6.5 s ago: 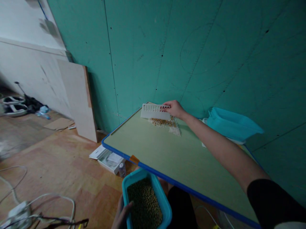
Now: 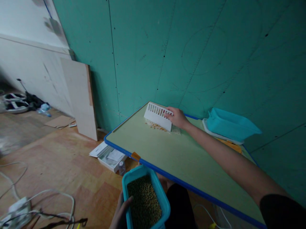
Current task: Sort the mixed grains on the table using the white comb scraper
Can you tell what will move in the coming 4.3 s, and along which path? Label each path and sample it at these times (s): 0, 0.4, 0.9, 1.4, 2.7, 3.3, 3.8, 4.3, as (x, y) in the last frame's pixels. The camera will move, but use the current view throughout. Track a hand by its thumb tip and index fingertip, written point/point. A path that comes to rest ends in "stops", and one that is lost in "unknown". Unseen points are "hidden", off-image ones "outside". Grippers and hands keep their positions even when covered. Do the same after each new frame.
white comb scraper: (158, 116) (157, 119) (157, 123) (149, 117) (151, 127) (147, 131) (150, 133) (182, 145)
teal container of green and yellow beans: (145, 199) (145, 202) (144, 204) hidden (125, 188) (121, 188) (125, 190) (130, 194)
pile of mixed grains: (158, 126) (158, 127) (157, 129) (159, 129) (166, 121) stops
right hand: (165, 115)/(162, 113) (164, 118)/(161, 117) (165, 122)/(161, 120) (155, 115)/(154, 114) (160, 127)/(156, 124) (157, 130)/(153, 127) (159, 130)/(154, 127) (192, 145)/(186, 138)

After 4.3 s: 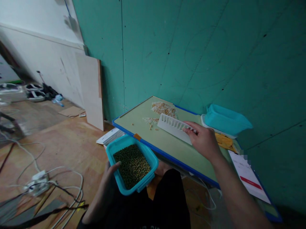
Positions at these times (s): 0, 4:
white comb scraper: (176, 128) (161, 113)
teal container of green and yellow beans: (132, 164) (124, 158)
left hand: (122, 160)/(121, 152) (115, 158)/(111, 152)
right hand: (185, 128)/(180, 123) (168, 115)/(167, 110)

